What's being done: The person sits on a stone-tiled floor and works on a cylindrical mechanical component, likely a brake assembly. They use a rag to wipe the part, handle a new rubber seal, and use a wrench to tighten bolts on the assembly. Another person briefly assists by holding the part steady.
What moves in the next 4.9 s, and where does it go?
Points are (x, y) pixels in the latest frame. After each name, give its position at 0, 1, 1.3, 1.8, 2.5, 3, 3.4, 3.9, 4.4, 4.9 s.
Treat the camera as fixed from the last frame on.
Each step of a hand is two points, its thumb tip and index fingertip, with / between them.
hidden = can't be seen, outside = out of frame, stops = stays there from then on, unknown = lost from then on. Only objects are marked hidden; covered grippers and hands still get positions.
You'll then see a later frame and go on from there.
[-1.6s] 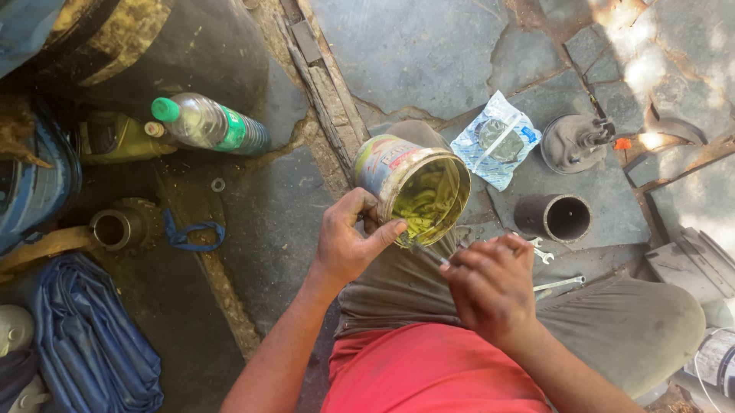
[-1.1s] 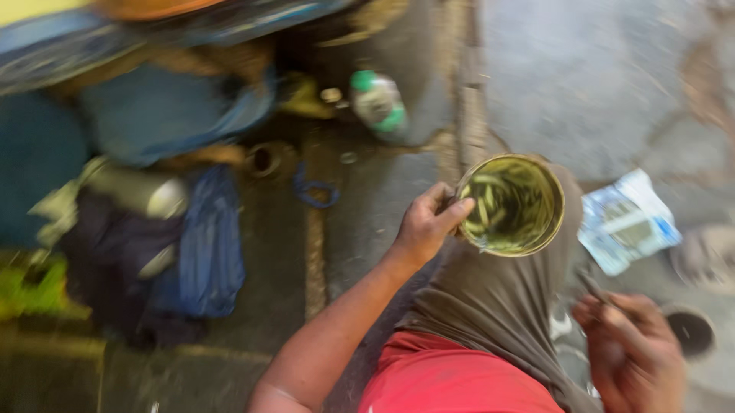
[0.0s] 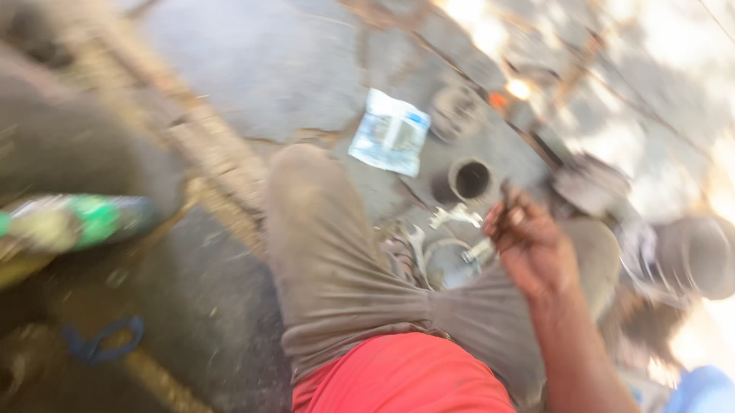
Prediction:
dark steel bolt: (506, 195) (727, 335) (669, 324) (629, 314) (611, 305) (602, 289) stops
dark steel bolt: hidden (511, 257) (577, 280) (612, 290) (599, 285) stops
large open-end wrench: (418, 252) (418, 252) (418, 252) (418, 252) (458, 274) (479, 275) (478, 257) stops
olive-green rag: hidden (489, 300) (489, 300) (489, 300) (489, 300) (489, 300) (487, 296) (530, 307) outside (686, 234)
left hand: (112, 267)/(114, 262) (525, 262)/(530, 259) (594, 292)/(589, 284) (614, 295)/(628, 287) (545, 261)/(545, 254) (525, 254)/(518, 246) (471, 301)/(477, 298) (532, 324)/(511, 309) outside (603, 98)/(646, 114)
right hand: (517, 211)/(510, 197) (706, 343)/(699, 338) (652, 334)/(647, 333) (612, 321)/(618, 323) (597, 313)/(604, 315) (614, 312)/(631, 320) (672, 313)/(675, 312) outside outside/(711, 209) (700, 239)/(704, 217)

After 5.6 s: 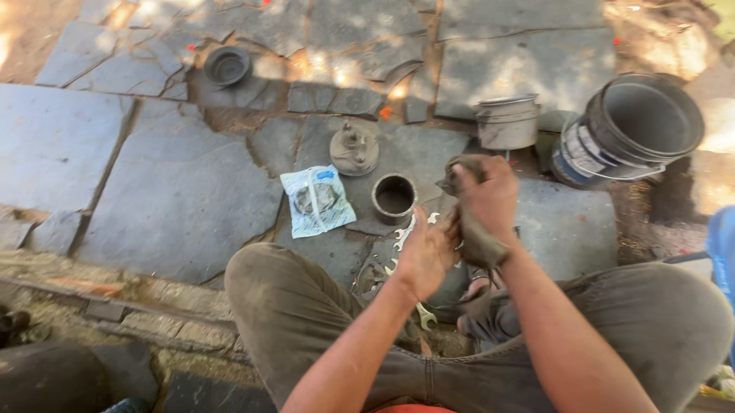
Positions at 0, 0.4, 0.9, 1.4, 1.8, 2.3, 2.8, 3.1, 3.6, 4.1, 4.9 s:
olive-green rag: (473, 224) (434, 227) (458, 200) (408, 183) (365, 297) (423, 223) (439, 289) (438, 299) (356, 236) (384, 257) (424, 237)
left hand: (416, 208)/(467, 208) (421, 184)/(421, 186) (426, 225)/(427, 212) (392, 167)/(410, 162) (356, 159)/(386, 122) (414, 240)/(398, 202) (408, 304)/(435, 290) (432, 304)/(446, 290) (334, 272)/(343, 264) (384, 305)/(380, 293) (393, 307)/(410, 261)
right hand: (458, 167)/(466, 159) (441, 235)/(438, 208) (477, 202)/(464, 173) (439, 221)/(422, 194) (385, 271)/(366, 254) (417, 246)/(404, 210) (385, 352)/(367, 342) (384, 370)/(374, 351) (351, 328)/(345, 241) (402, 235)/(390, 217) (428, 186)/(411, 203)

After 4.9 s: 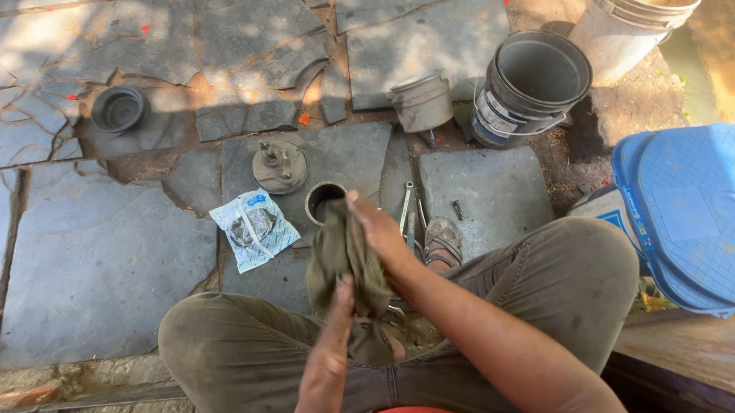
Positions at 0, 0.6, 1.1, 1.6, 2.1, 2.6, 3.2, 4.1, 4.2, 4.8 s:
olive-green rag: (345, 270) (287, 301) (351, 312) (332, 319) (363, 358) (287, 274) (186, 238) (230, 230) stops
round metal brake housing: (420, 103) (420, 103) (420, 103) (420, 103) (420, 103) (420, 103) (403, 106) (430, 114) (434, 117) (414, 128)
left hand: (332, 355)/(341, 287) (254, 293)/(280, 245) (322, 334)/(341, 325) (296, 304)/(324, 269) (334, 307)/(284, 256) (248, 262)/(257, 270) (160, 234)/(172, 233) (202, 216)/(211, 209) stops
right hand: (339, 204)/(327, 222) (286, 344)/(266, 323) (334, 263)/(322, 258) (325, 327)/(313, 288) (333, 343)/(317, 323) (287, 280)/(291, 242) (432, 111)/(445, 122) (448, 115)/(460, 120) (451, 128)/(460, 132) (435, 135)/(442, 138)

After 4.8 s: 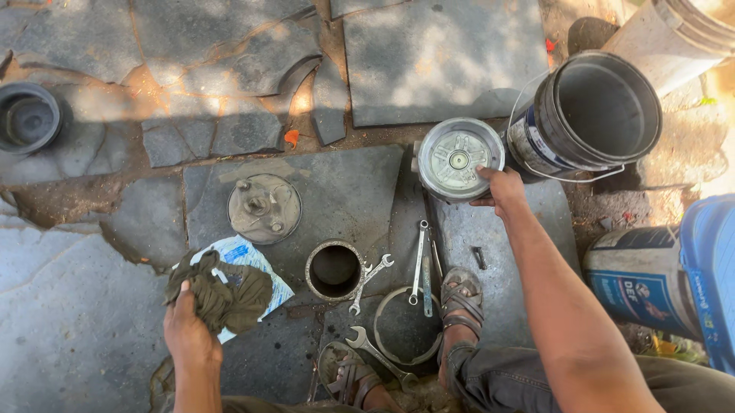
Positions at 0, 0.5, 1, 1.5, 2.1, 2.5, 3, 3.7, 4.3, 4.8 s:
olive-green rag: (220, 294) (244, 286) (242, 300) (274, 318) (314, 311) (283, 298) outside outside stops
round metal brake housing: (459, 159) (467, 218) (364, 313) (359, 313) (371, 291) (346, 296) stops
blue and white plastic packet: (247, 273) (247, 273) (247, 273) (247, 273) (247, 273) (247, 273) (247, 273) (247, 292) (247, 310) outside
flat metal blade: (427, 286) (427, 286) (427, 286) (427, 286) (427, 286) (427, 286) (427, 286) (427, 286) (427, 287) (437, 297)
black rubber diaphragm seal: (237, 278) (237, 278) (237, 278) (237, 278) (237, 278) (237, 278) (237, 278) (243, 297) (258, 316) outside
left hand: (184, 285)/(192, 275) (214, 273)/(223, 260) (226, 284)/(228, 270) (270, 303)/(270, 296) (322, 310)/(309, 285) (293, 298)/(273, 291) outside (230, 281)/(211, 265) (228, 289)/(217, 288) outside/(68, 411)
right hand: (480, 166)/(484, 166) (504, 216)/(505, 212) (409, 288)/(410, 277) (391, 277)/(390, 246) (407, 269)/(415, 259) (436, 269)/(447, 247) (456, 289)/(462, 274) (409, 353)/(411, 339) (428, 313)/(434, 309) (441, 306)/(448, 304)

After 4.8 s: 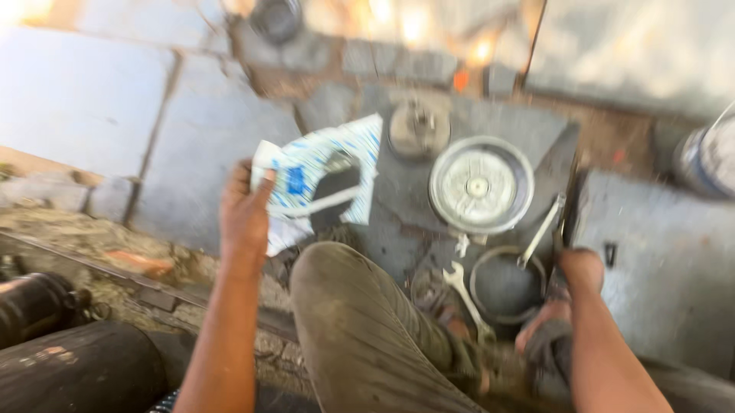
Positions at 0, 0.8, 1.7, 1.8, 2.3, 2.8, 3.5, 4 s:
blue and white plastic packet: (318, 186) (440, 320) (496, 318) (501, 328) (459, 323) (443, 389) (427, 364) outside
flat metal blade: (560, 235) (574, 356) (635, 345) (644, 332) outside outside outside outside
black rubber diaphragm seal: (333, 193) (445, 318) (486, 318) (491, 325) (461, 320) (447, 369) (422, 337) (474, 385)
left hand: (275, 173)/(274, 163) (323, 392)/(326, 377) (437, 336)/(427, 308) (443, 345)/(438, 324) (406, 322)/(407, 312) (385, 332)/(388, 328) (361, 262)/(374, 268) (455, 321)/(444, 322)
right hand: (562, 250)/(570, 253) (524, 313)/(532, 295) (559, 295)/(561, 283) (561, 287)/(564, 275) (526, 361)/(495, 339) (653, 295)/(643, 262) outside outside/(481, 378)

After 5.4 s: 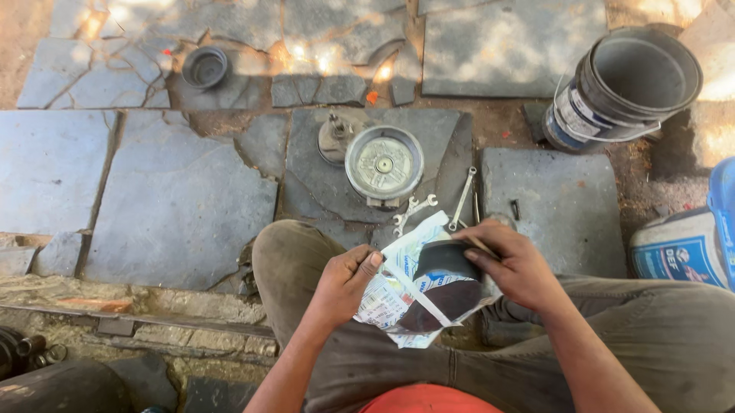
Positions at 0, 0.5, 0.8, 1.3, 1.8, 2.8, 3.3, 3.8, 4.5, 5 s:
blue and white plastic packet: (416, 285) (419, 307) (372, 273) (187, 242) (255, 229) stops
flat metal blade: (482, 245) (441, 288) (686, 205) (609, 215) (550, 223) (538, 221) (542, 224) (534, 228) (448, 184) (445, 158)
black rubber diaphragm seal: (442, 285) (439, 314) (563, 202) (521, 196) (468, 228) (462, 257) (465, 259) (459, 261) (400, 161) (395, 169)
left hand: (382, 256)/(382, 265) (395, 275)/(390, 292) (297, 275)/(308, 269) (165, 280)/(159, 269) (309, 241)/(308, 221) (419, 261)/(427, 249) (422, 264)/(431, 250) (417, 264)/(424, 247) (353, 189)/(365, 169) (367, 165)/(347, 138)
right hand: (468, 257)/(458, 243) (437, 293)/(442, 279) (590, 221)/(584, 217) (596, 202)/(580, 206) (537, 223)/(526, 232) (508, 233)/(505, 223) (510, 236)/(507, 226) (508, 249)/(504, 237) (452, 184)/(436, 163) (432, 158)/(436, 144)

